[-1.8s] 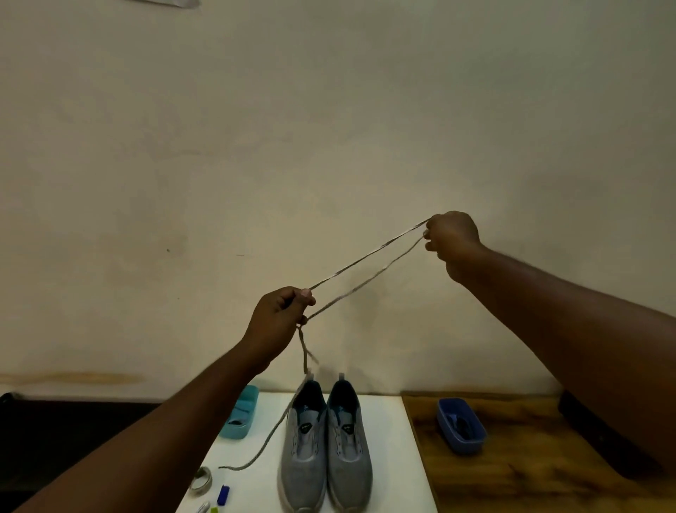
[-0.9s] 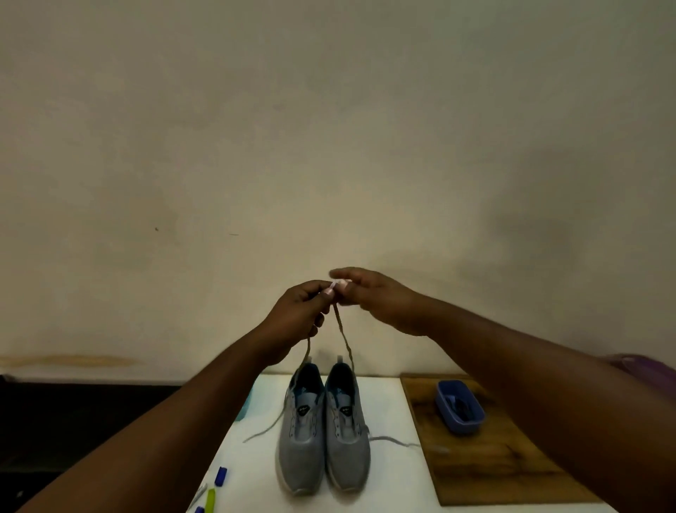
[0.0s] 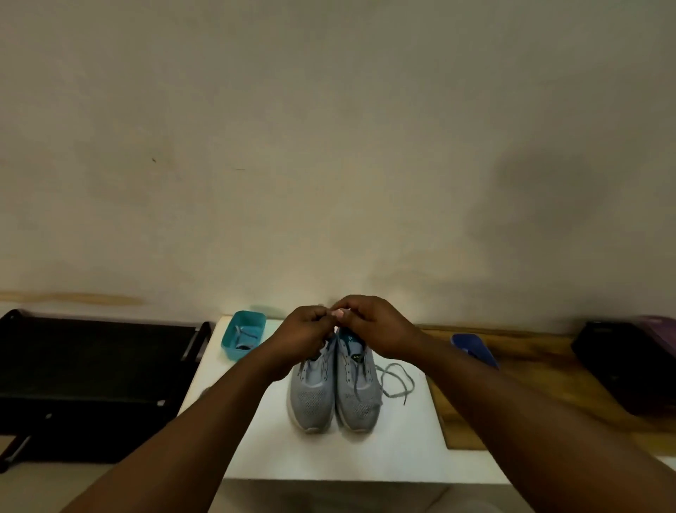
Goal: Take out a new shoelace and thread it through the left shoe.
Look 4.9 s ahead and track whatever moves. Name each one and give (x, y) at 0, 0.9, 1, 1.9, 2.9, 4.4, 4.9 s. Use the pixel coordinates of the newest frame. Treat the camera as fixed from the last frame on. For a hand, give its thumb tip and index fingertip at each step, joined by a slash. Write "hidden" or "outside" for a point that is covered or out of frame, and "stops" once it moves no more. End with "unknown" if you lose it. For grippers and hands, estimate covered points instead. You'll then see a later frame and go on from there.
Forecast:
grey shoelace: (380, 376) (378, 376) (378, 378) (377, 385) (380, 391) stops
grey sneaker: (313, 386) (313, 386) (313, 386) (314, 365) (315, 370) stops
left hand: (338, 312)/(340, 330) (311, 366)/(311, 381) (311, 374)/(310, 386) (308, 370)/(311, 375) (302, 372)/(305, 379) (306, 376)/(310, 383) (304, 375)/(308, 377)
right hand: (338, 313)/(332, 320) (331, 370)/(326, 368) (324, 377)/(318, 365) (314, 378)/(311, 367) (311, 380)/(312, 386) (312, 381)/(314, 392) (316, 380)/(316, 369)

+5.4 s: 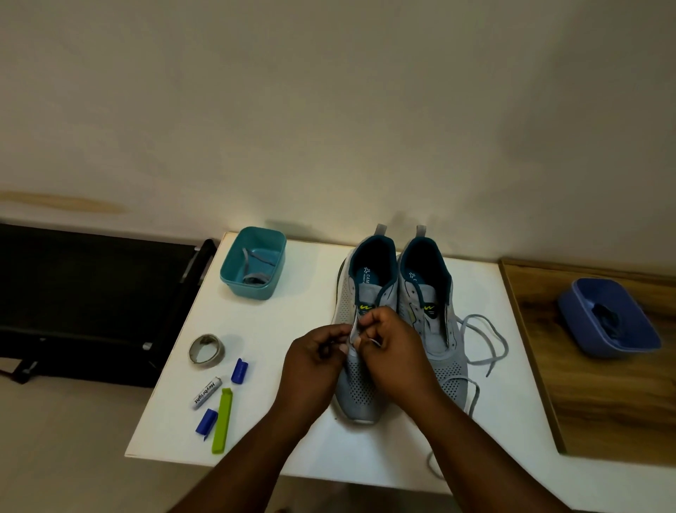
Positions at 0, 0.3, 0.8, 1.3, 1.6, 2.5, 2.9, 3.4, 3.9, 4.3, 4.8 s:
grey shoelace: (468, 370) (468, 371) (466, 369) (467, 371) (468, 371) (346, 345) (447, 375) (333, 352) (313, 329) (344, 344) (361, 360)
left hand: (341, 351)/(352, 328) (343, 353)/(353, 327) (343, 327)/(348, 328) (339, 331)/(348, 332) (342, 333)/(351, 335) (283, 337)/(293, 326) (330, 343)/(325, 349) (287, 294)/(291, 292) (253, 296)/(248, 304) (331, 338)/(328, 311) (334, 326)/(327, 350)
right hand: (361, 338)/(358, 327) (359, 339)/(360, 332) (349, 342)/(350, 334) (355, 341)/(352, 336) (351, 340)/(352, 336) (360, 345)/(357, 338) (336, 360)/(350, 342) (339, 360)/(356, 343) (341, 360)/(359, 338) (343, 356)/(355, 341) (361, 383)/(379, 366)

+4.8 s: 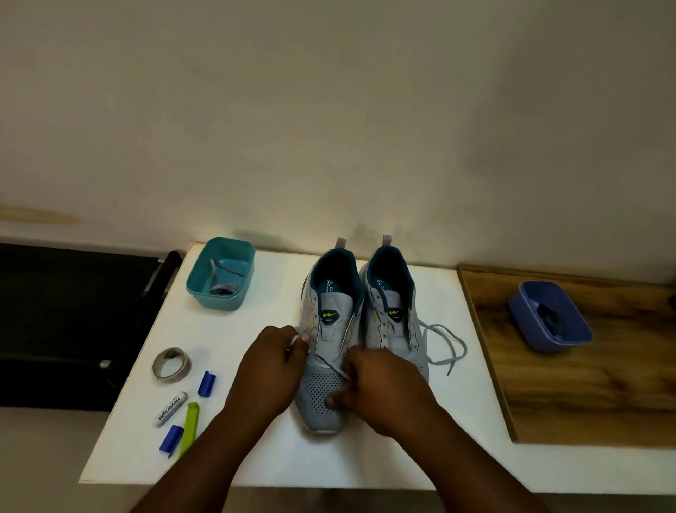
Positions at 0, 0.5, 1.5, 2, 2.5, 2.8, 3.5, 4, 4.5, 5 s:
grey shoelace: (330, 365) (340, 359) (315, 343) (277, 341) (299, 343) (311, 339) (326, 320) (330, 308) (308, 314) (329, 336)
left hand: (303, 333)/(296, 357) (285, 327)/(289, 352) (286, 330)/(290, 350) (167, 314)/(182, 309) (293, 341)/(277, 309) (310, 350)/(304, 355) (297, 336)/(284, 317) (284, 327)/(276, 295) (265, 324)/(253, 297) (310, 337)/(317, 321)
right hand: (330, 387)/(347, 370) (368, 387)/(395, 398) (304, 377)/(327, 325) (323, 367)/(337, 353) (330, 338)/(337, 344) (322, 353)/(328, 336) (346, 335)/(350, 332) (397, 291)/(390, 296) (369, 314)/(370, 325) (354, 329)/(347, 327)

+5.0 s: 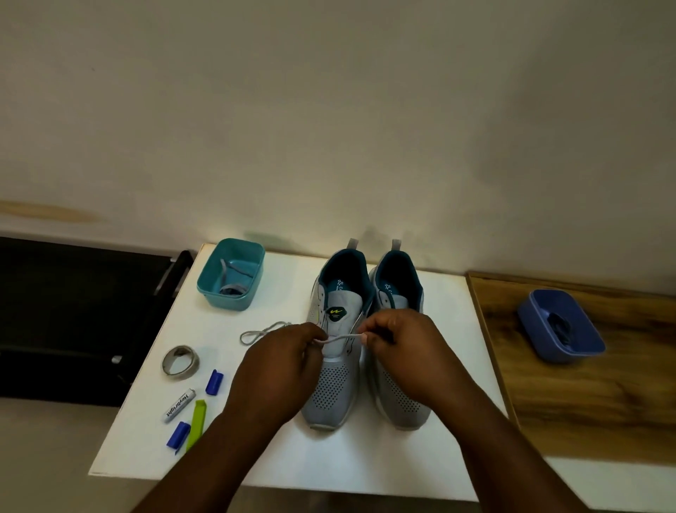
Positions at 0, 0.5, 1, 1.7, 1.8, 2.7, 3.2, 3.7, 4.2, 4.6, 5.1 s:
grey shoelace: (336, 338) (339, 336) (253, 338) (256, 339) (256, 339) (257, 341) (254, 340) (252, 339) (254, 340) (255, 339) (365, 355)
left hand: (317, 338)/(324, 323) (331, 334)/(336, 331) (333, 343)/(335, 338) (332, 345)/(335, 344) (333, 343)/(335, 341) (339, 345)/(342, 340) (331, 347)/(334, 341) (332, 359)/(337, 351) (340, 353)/(338, 341) (341, 352)/(339, 345) (336, 348)/(331, 345)
right hand: (361, 332)/(355, 330) (345, 330)/(362, 344) (350, 333)/(355, 359) (355, 344)/(346, 347) (355, 356)/(341, 347) (359, 353)/(353, 363) (355, 350)/(349, 364) (353, 360)/(348, 359) (358, 351)/(357, 357) (354, 349)/(359, 358) (387, 336)/(386, 329)

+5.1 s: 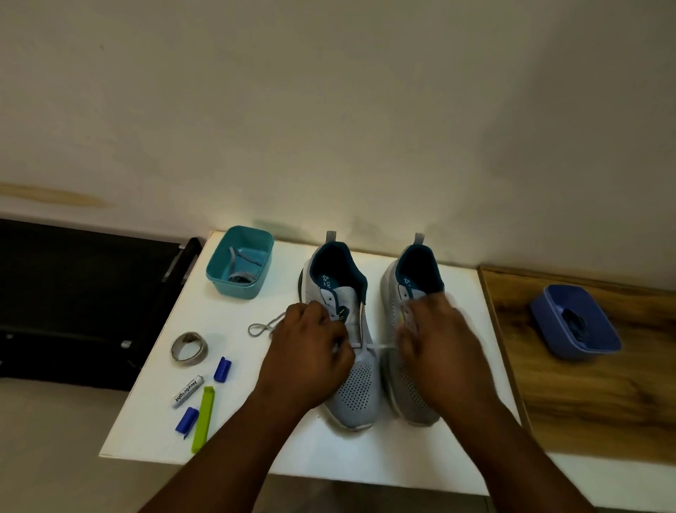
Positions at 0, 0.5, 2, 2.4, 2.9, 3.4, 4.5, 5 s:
grey shoelace: (375, 346) (391, 342) (346, 348) (378, 347) (359, 348) (350, 349) (359, 345) (416, 327)
grey sneaker: (342, 333) (342, 335) (341, 333) (338, 333) (337, 334) (332, 334) (346, 352) (346, 352)
left hand: (346, 339)/(341, 335) (337, 331)/(341, 333) (323, 342)/(340, 341) (319, 343)/(337, 342) (323, 340)/(331, 341) (324, 337)/(332, 338) (307, 343)/(304, 305) (372, 175)/(392, 189)
right hand: (398, 327)/(397, 321) (481, 336)/(483, 339) (369, 344)/(366, 344) (477, 349)/(479, 352) (391, 346)/(392, 351) (385, 340)/(387, 347) (400, 335)/(405, 336) (489, 202)/(506, 235)

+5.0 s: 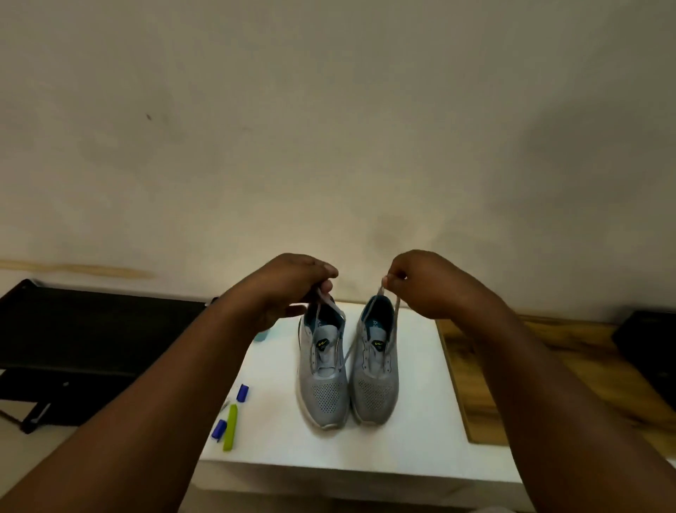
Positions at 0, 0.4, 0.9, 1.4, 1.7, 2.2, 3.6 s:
grey shoelace: (354, 338) (386, 272) (376, 248) (368, 237) (344, 229) (344, 237) (337, 202)
left hand: (328, 267)/(338, 272) (348, 172)/(371, 171) (343, 156)/(394, 119) (345, 98)/(364, 99) (357, 102)/(379, 106) (370, 129)/(389, 145) (309, 380)/(307, 373)
right hand: (385, 275)/(398, 290) (412, 171)/(421, 196) (421, 105)/(388, 77) (366, 111)/(354, 125) (366, 131)/(351, 147) (382, 101)/(367, 114) (369, 54)/(366, 62)

